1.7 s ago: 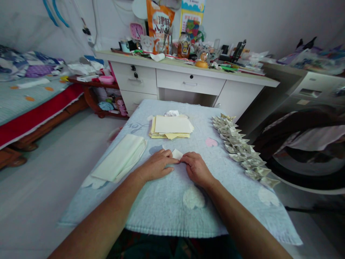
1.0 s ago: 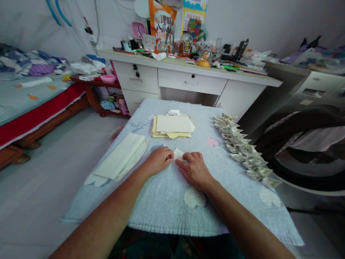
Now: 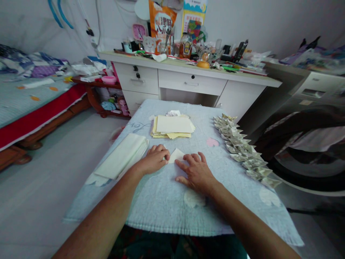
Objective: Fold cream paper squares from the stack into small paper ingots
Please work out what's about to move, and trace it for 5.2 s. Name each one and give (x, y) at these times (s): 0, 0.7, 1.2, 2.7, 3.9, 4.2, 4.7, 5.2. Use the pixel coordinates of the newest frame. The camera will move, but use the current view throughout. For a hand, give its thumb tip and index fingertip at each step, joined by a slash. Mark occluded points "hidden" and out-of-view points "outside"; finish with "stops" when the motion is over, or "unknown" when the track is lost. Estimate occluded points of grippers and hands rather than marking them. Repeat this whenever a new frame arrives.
folded cream paper piece: (177, 156) (180, 157) (175, 156) (177, 155) (180, 150) (180, 151) stops
left hand: (166, 161)/(168, 161) (166, 161)/(168, 162) (175, 162)/(168, 161) (175, 160)/(180, 153) (179, 157)/(178, 155) (179, 157)/(178, 152) (179, 160)/(179, 146) (175, 161)/(179, 142)
right hand: (175, 179)/(176, 162) (198, 171)/(197, 160) (180, 158)/(180, 158) (180, 158)/(180, 154) (180, 154)/(182, 155) (180, 155)/(181, 155) (184, 157)/(182, 151) (184, 159)/(183, 154)

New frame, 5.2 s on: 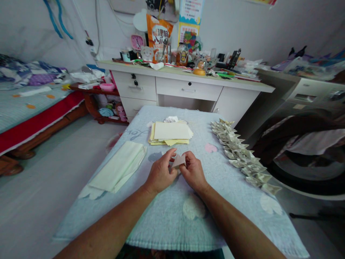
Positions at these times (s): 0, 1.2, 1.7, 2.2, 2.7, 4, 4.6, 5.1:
folded cream paper piece: (179, 160) (182, 166) (176, 173) (178, 170) (177, 168) (174, 170) (180, 161) (180, 160)
left hand: (173, 169)/(177, 150) (178, 169)/(175, 145) (175, 159)/(178, 161) (174, 158)/(176, 160) (173, 156)/(174, 159) (173, 158)/(172, 162) (175, 166)/(179, 161) (173, 166)/(175, 166)
right hand: (182, 166)/(181, 162) (183, 165)/(181, 161) (180, 169)/(176, 164) (182, 167)/(179, 166) (187, 162)/(178, 160) (176, 167)/(179, 170) (181, 161)/(181, 162) (179, 166)/(181, 161)

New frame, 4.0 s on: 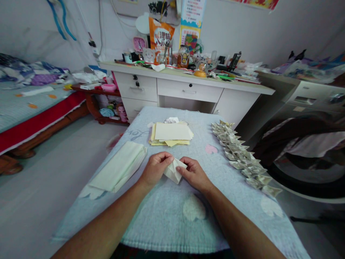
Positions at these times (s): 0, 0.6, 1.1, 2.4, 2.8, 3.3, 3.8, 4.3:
folded cream paper piece: (175, 170) (181, 161) (180, 161) (180, 161) (181, 161) (182, 161) (176, 159) (176, 159)
left hand: (174, 158)/(173, 163) (176, 167)/(180, 162) (173, 167)/(176, 166) (172, 169)/(176, 167) (174, 170)/(177, 169) (176, 170)/(178, 170) (174, 164)/(173, 150) (178, 165)/(174, 149)
right hand: (177, 168)/(179, 171) (181, 161)/(182, 163) (179, 167)/(182, 161) (178, 169)/(181, 161) (178, 169)/(181, 159) (177, 170)/(180, 159) (181, 167)/(181, 159) (178, 169)/(175, 163)

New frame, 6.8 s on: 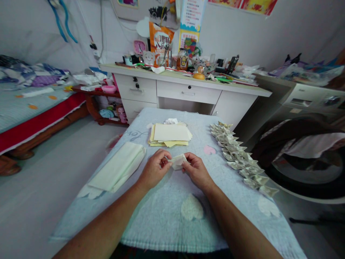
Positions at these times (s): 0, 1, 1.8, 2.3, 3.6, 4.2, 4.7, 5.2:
folded cream paper piece: (178, 162) (177, 163) (178, 163) (177, 163) (173, 169) (172, 171) (171, 171) (170, 172)
right hand: (181, 162)/(180, 162) (181, 162)/(182, 163) (181, 162)/(182, 163) (181, 161)/(182, 163) (176, 167)/(177, 165) (178, 167)/(178, 165) (177, 168)/(178, 169) (178, 168)/(178, 169)

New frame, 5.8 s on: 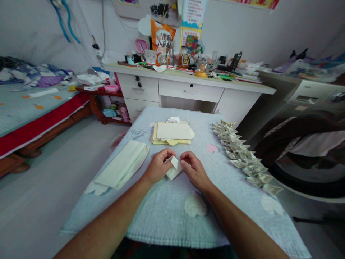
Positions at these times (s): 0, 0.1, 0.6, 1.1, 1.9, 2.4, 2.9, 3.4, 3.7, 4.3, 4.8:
folded cream paper piece: (174, 168) (174, 168) (173, 170) (173, 170) (176, 170) (175, 168) (174, 167) (176, 167) (176, 166) (183, 161) (182, 165)
left hand: (176, 162)/(175, 158) (176, 162)/(175, 157) (177, 162)/(175, 160) (174, 157)/(176, 156) (178, 162)/(177, 164) (174, 157)/(175, 161) (174, 156)/(174, 159) (176, 158)/(176, 159) (175, 158)/(173, 160) (179, 166)/(181, 168) (184, 179)/(182, 181)
right hand: (181, 162)/(181, 161) (180, 163)/(180, 164) (178, 165)/(180, 168) (178, 165)/(181, 168) (178, 165)/(181, 168) (180, 166)/(180, 168) (180, 164)/(184, 170) (182, 162)/(182, 168) (182, 161)/(183, 168) (192, 163)/(188, 161) (188, 161)/(185, 160)

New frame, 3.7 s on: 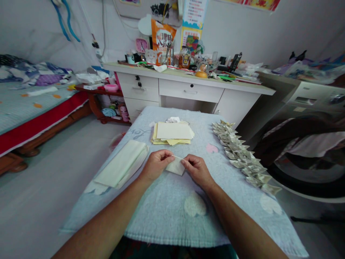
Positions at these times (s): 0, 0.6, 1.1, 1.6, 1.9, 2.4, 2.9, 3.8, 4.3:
folded cream paper piece: (176, 166) (183, 161) (181, 164) (181, 163) (183, 167) (182, 169) stops
left hand: (175, 158)/(173, 159) (179, 166)/(181, 167) (184, 179)/(182, 181) (184, 176)/(182, 179) (183, 176)/(182, 179) (181, 176)/(185, 166) (180, 176)/(184, 165) (176, 167)/(175, 155) (173, 163)/(175, 155)
right hand: (182, 161)/(183, 168) (191, 163)/(188, 161) (187, 161)/(185, 160) (179, 162)/(184, 156) (180, 158)/(187, 154) (184, 157)/(188, 153) (188, 165)/(192, 148) (181, 172)/(188, 149) (181, 172)/(188, 149)

